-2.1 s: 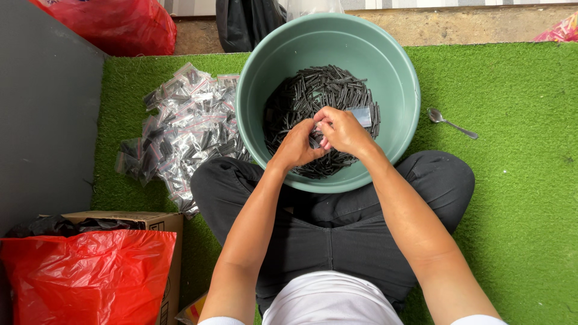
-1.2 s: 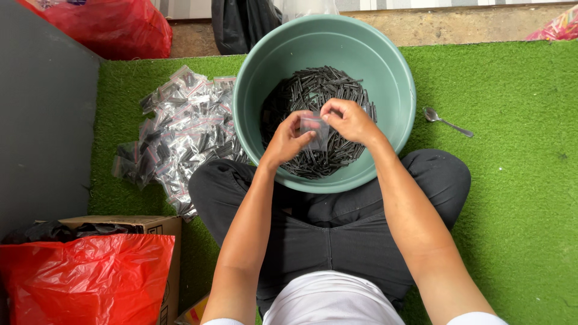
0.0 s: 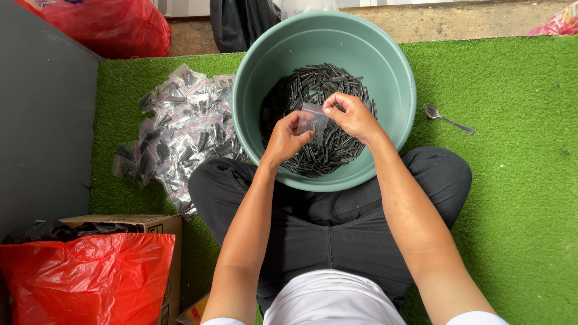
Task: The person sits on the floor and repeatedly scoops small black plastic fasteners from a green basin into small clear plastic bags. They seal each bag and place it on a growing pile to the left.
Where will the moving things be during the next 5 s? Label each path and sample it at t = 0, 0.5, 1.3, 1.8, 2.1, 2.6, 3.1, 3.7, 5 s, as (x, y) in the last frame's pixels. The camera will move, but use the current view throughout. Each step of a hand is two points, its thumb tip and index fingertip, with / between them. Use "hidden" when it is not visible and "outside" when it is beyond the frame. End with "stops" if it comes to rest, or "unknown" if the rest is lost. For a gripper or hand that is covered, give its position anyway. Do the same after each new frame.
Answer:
small clear zip bag with black fasteners: (312, 120) (311, 121) (298, 116) hidden hidden hidden hidden hidden hidden
small clear zip bag: hidden hidden hidden hidden hidden hidden hidden (363, 81) (298, 120)
stack of empty clear zip bags: (357, 113) (357, 113) (357, 113) (357, 113) (348, 115) (351, 119) (349, 118) (350, 101) (355, 103)
left hand: (312, 133)/(312, 120) (304, 117)/(307, 114) (278, 108)/(280, 110) (212, 109)/(193, 97) (294, 115)/(288, 102) (300, 125)/(296, 114) (302, 127)/(297, 115) (301, 128)/(297, 116) (298, 118)/(293, 125)
right hand: (324, 110)/(325, 113) (318, 117)/(320, 117) (319, 115)/(320, 116) (354, 130)/(347, 116) (359, 132)/(355, 109) (363, 136)/(350, 115) (352, 118)/(358, 113) (361, 84)/(357, 87) (307, 114)/(310, 117)

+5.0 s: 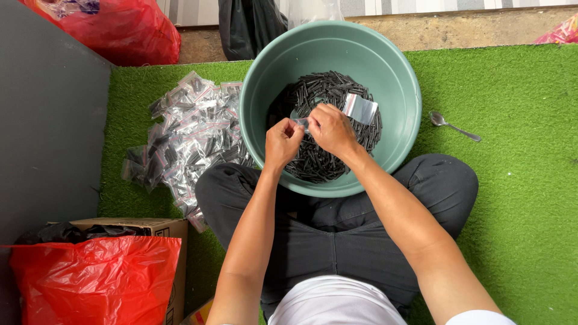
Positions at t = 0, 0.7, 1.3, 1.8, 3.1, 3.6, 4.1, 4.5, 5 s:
small clear zip bag: (302, 125) (297, 128) (266, 124) (263, 125) (261, 127) (261, 127) stops
handful of black plastic fasteners: hidden hidden hidden (309, 151) (321, 125) (324, 128) (321, 126) (323, 136) (323, 122)
left hand: (302, 124)/(297, 131) (300, 136)/(285, 104) (283, 114)/(259, 102) (277, 112)/(254, 103) (274, 112)/(252, 104) (275, 113)/(253, 105) (275, 113)/(253, 104) (274, 112)/(253, 104) (283, 115)/(260, 103)
right hand: (310, 120)/(313, 123) (304, 132)/(304, 130) (312, 180)/(288, 147) (305, 162)/(298, 153) (315, 129)/(313, 133) (321, 112)/(311, 118) (320, 121)/(309, 110) (319, 117)/(308, 119) (342, 92)/(313, 99)

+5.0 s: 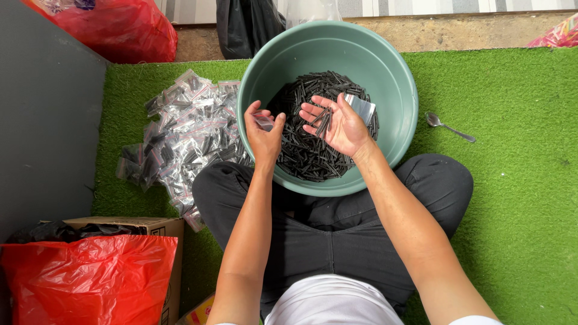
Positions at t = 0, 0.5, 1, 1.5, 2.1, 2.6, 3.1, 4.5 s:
small clear zip bag: (265, 124) (282, 124) (303, 135) (309, 137) (292, 129) (278, 134) (280, 126) (307, 135)
handful of black plastic fasteners: (323, 122) (327, 118) (326, 118) (318, 130) (301, 133) (286, 136) hidden hidden
left hand: (283, 114)/(259, 101) (301, 129)/(276, 106) (316, 144)/(304, 129) (320, 149)/(306, 134) (312, 132)/(306, 114) (260, 113)/(278, 97) (296, 123)/(288, 117) (304, 126)/(304, 128)
right hand: (343, 92)/(314, 98) (348, 90)/(319, 95) (343, 94)/(324, 96) (330, 103)/(320, 106) (324, 105)/(318, 107) (330, 158)/(321, 155) (315, 125)/(312, 123) (309, 130)/(309, 129)

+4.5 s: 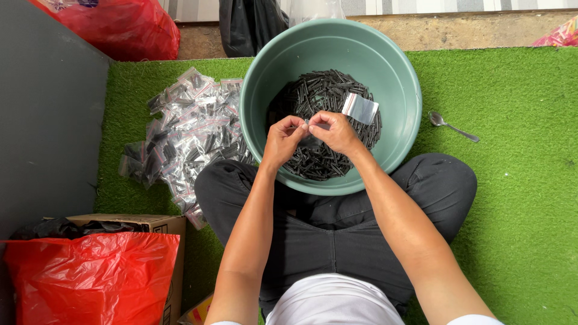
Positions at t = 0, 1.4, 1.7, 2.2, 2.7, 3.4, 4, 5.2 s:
small clear zip bag: hidden (348, 105) (307, 120) (308, 112) (311, 127) (310, 125) (306, 130) (248, 114)
left hand: (305, 125)/(305, 127) (290, 110)/(287, 100) (302, 115)/(305, 117) (303, 119)/(305, 120) (309, 120)/(310, 125) (310, 123)/(308, 127) (304, 126)/(305, 120) (263, 107)/(242, 99)
right hand: (309, 129)/(310, 128) (352, 116)/(352, 100) (319, 118)/(313, 114) (312, 130)/(313, 118) (313, 122)/(312, 125) (315, 124)/(316, 124) (312, 130)/(311, 127) (274, 162)/(283, 131)

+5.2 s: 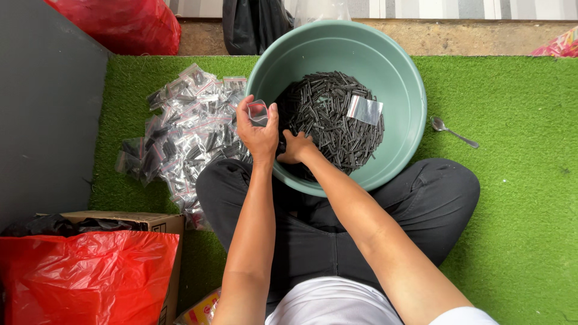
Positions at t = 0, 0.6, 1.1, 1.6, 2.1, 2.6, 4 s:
handful of black plastic fasteners: hidden (297, 162) (317, 144) (325, 139) (333, 135) (328, 130) (327, 129)
left hand: (273, 105)/(251, 96) (274, 106)/(255, 97) (275, 108)/(256, 98) (276, 108)/(259, 99) (283, 110)/(271, 100) stops
right hand: (278, 161)/(287, 131) (299, 177)/(295, 153) (318, 157)/(307, 144) (322, 154)/(316, 130) (324, 132)/(324, 133) (331, 125)/(317, 122) (332, 119)/(316, 113)

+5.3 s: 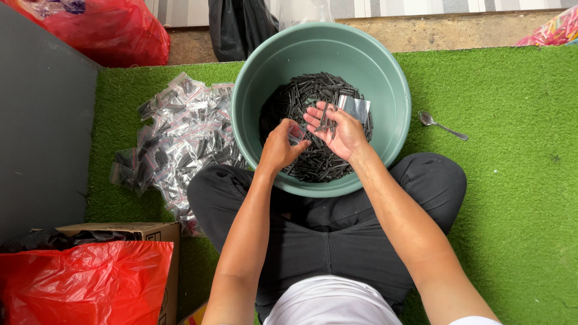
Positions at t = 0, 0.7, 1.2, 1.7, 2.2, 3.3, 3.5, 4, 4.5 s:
small clear zip bag: (296, 135) (307, 141) (307, 142) (308, 141) (305, 142) (306, 135) (307, 133) (304, 132) (301, 131)
handful of black plastic fasteners: (328, 123) (320, 122) (322, 122) (323, 122) (318, 133) hidden hidden hidden hidden
left hand: (310, 143)/(297, 130) (319, 155)/(308, 137) (319, 157)/(307, 140) (319, 156)/(308, 139) (319, 154)/(308, 135) (302, 129)/(299, 124) (296, 123)/(297, 126) (300, 128)/(301, 129) (285, 122)/(287, 124)
right hand: (329, 111)/(318, 103) (319, 113)/(316, 110) (331, 104)/(325, 103) (325, 112)/(316, 102) (322, 115)/(316, 109) (309, 124)/(308, 127) (310, 124)/(310, 124) (305, 127)/(306, 129) (313, 121)/(312, 123)

